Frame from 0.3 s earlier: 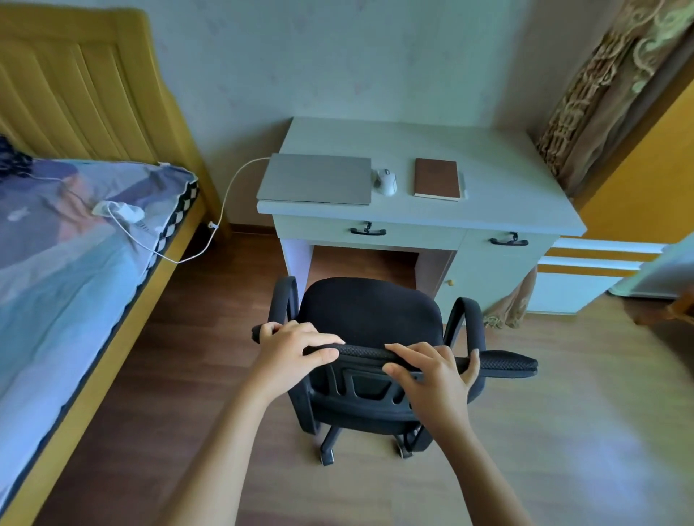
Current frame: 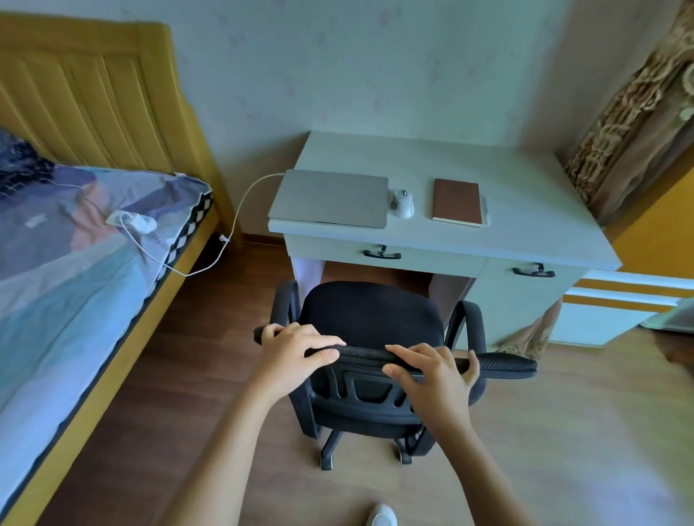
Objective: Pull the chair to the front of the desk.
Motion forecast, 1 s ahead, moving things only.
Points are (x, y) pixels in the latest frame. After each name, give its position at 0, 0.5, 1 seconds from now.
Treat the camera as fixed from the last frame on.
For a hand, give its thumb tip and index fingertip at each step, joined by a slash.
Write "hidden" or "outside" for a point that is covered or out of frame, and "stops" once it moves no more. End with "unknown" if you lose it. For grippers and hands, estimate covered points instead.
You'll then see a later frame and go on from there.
black office chair: (372, 361) (365, 307) (348, 297)
left hand: (335, 341)/(346, 334) (330, 291)/(338, 288) (322, 281)/(331, 278)
right hand: (386, 359)/(387, 344) (374, 302)/(376, 291) (363, 291)/(366, 284)

